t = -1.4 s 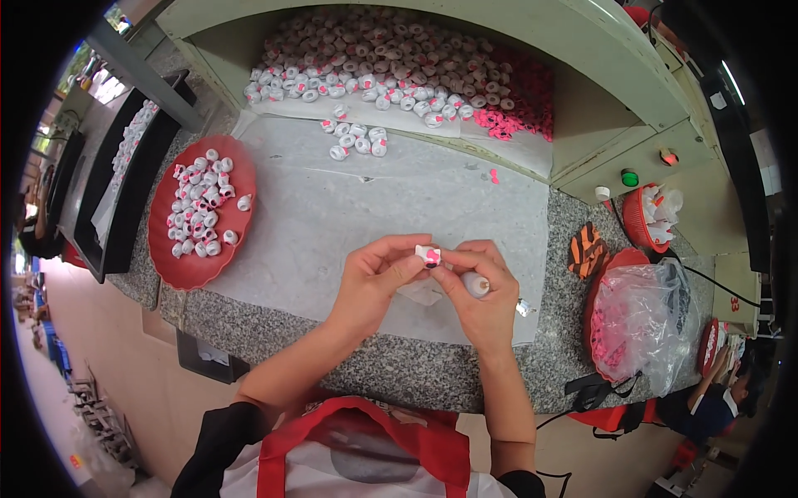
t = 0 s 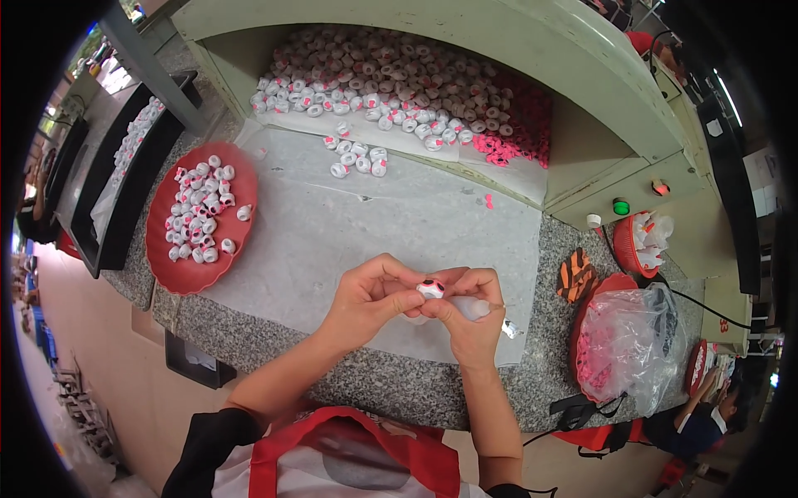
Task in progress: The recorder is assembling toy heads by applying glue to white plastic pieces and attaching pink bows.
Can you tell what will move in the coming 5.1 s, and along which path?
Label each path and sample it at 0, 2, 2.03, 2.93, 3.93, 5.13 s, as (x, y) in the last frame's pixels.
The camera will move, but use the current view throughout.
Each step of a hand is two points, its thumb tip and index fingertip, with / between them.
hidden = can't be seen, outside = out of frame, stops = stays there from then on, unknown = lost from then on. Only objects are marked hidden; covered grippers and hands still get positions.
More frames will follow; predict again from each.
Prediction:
translucent glue bottle: (470, 308) (490, 299) (491, 300) (478, 356) (482, 358) (497, 234)
white toy head: (430, 289) (225, 235) stops
white toy head: hidden (328, 160) (354, 178) (415, 277) (417, 278) (413, 270)
left hand: (416, 295)/(419, 271) (327, 180)/(332, 162) (359, 198)/(365, 175) (414, 292)/(412, 260) (414, 293)/(416, 258) (412, 287)/(414, 256)
right hand: (429, 300)/(454, 286) (464, 293)/(483, 266) (467, 296)/(489, 267) (460, 340)/(480, 326) (462, 342)/(483, 328) (486, 235)/(497, 223)

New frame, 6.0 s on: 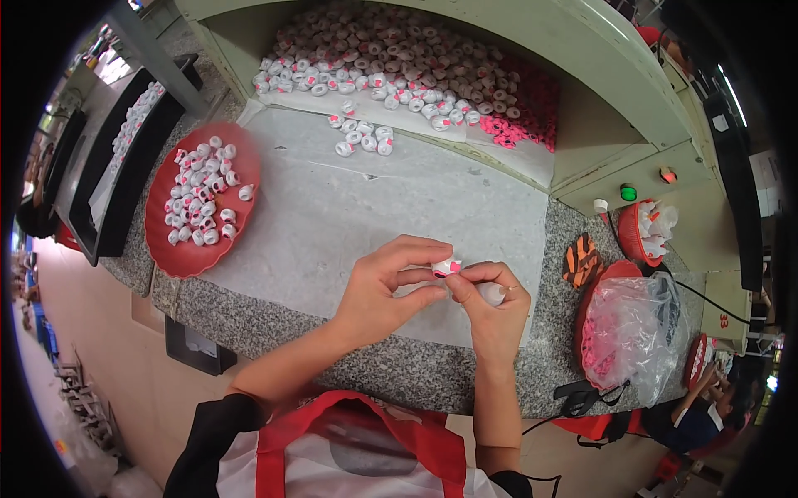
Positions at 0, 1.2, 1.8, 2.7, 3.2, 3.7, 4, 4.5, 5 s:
translucent glue bottle: (491, 293) (492, 290) (483, 281) (515, 276) (500, 310) (500, 316) (521, 301) (538, 285) (461, 275)
white toy head: (445, 266) (444, 275) (438, 264) (227, 152) hidden hidden hidden hidden hidden
white toy head: hidden hidden hidden hidden hidden hidden hidden (384, 136) (391, 205)
handful of pink bow pieces: hidden hidden hidden hidden hidden hidden (519, 212) (485, 238) (485, 238)
left hand: (434, 285)/(445, 257) (432, 285)/(435, 260) (433, 274)/(437, 252) (228, 171)/(223, 138) (543, 109)/(549, 99) (562, 93)/(567, 85) (512, 217)/(506, 209) (380, 157)/(386, 147) (377, 206)/(389, 186)
right hand: (452, 280)/(463, 268) (448, 285)/(453, 268) (444, 274)/(445, 255) (487, 268)/(491, 260) (488, 290)/(499, 282) (487, 297)/(500, 288) (507, 283)/(518, 276) (522, 267)/(530, 263) (442, 284)/(444, 268)

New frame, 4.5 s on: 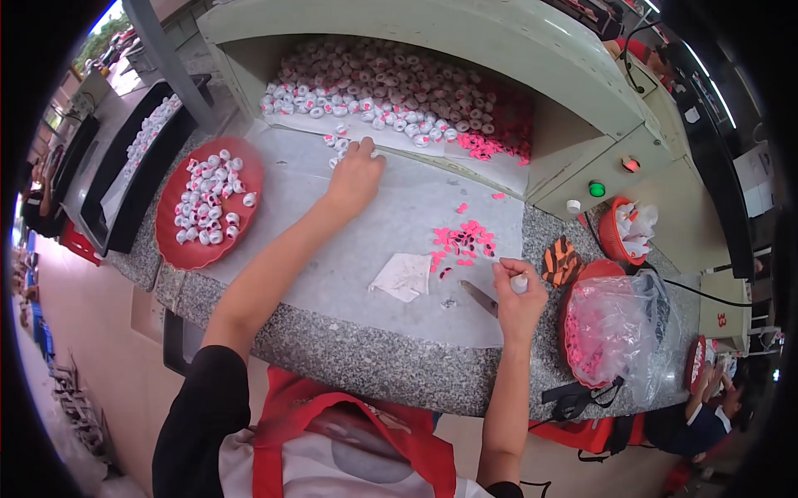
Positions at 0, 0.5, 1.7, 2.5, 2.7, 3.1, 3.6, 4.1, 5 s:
translucent glue bottle: (517, 283) (444, 276) (485, 290) (449, 307) (455, 306) (455, 307) (454, 309) (464, 308) (467, 273)
white toy head: (375, 154) (376, 207) (402, 244) stops
left hand: (372, 173)/(378, 165) (364, 207)/(376, 192) (398, 264)/(403, 227) (399, 260)/(399, 230) (398, 261)/(400, 230) stops
right hand: (501, 267)/(508, 263) (426, 284)/(428, 270) (476, 284)/(497, 263) (432, 298)/(450, 279) (435, 298)/(452, 279) unknown

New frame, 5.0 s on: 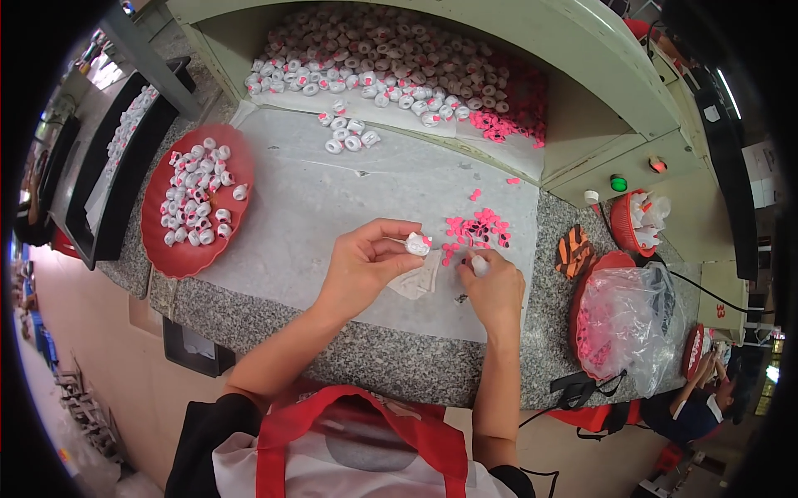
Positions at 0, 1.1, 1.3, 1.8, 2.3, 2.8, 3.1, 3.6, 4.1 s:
translucent glue bottle: (479, 265) (483, 293) (487, 297) (486, 301) (482, 293) (470, 278) (470, 282) (474, 287) (481, 281)
white toy head: (418, 244) (437, 269) (438, 269) (440, 271) (433, 269) (435, 261) (434, 265) stops
left hand: (415, 260)/(416, 229) (425, 284)/(437, 255) (429, 284)/(439, 254) (428, 287)/(441, 260) (425, 280)/(434, 256) (424, 267)/(432, 251) (426, 271)/(433, 254) (419, 258)/(428, 246) (428, 279)/(429, 258)
right hand: (466, 265)/(479, 256) (441, 285)/(459, 277) (445, 285)/(461, 275) (450, 290)/(460, 287) (442, 282)/(460, 261) (435, 275)/(444, 253) (438, 279)/(443, 257) (435, 279)/(450, 255) (443, 277)/(451, 264)

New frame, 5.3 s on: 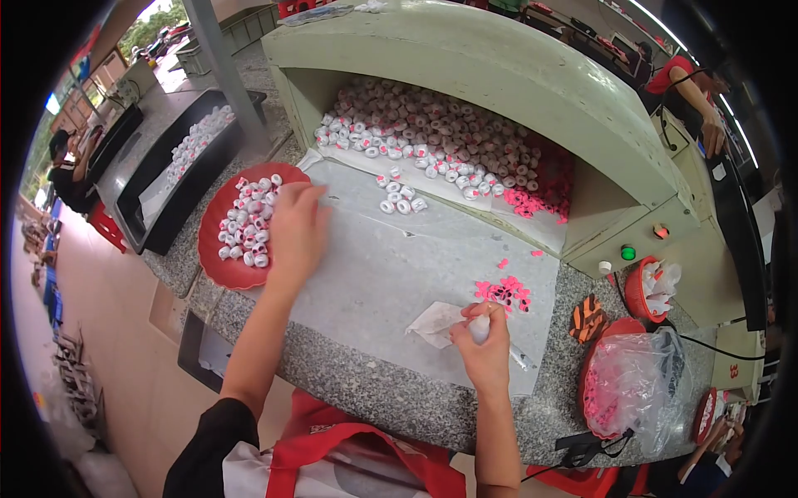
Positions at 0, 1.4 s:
translucent glue bottle: (478, 329) (505, 366)
left hand: (334, 211)/(332, 192) (448, 313)/(456, 286)
right hand: (458, 322)/(471, 317) (489, 352)/(507, 341)

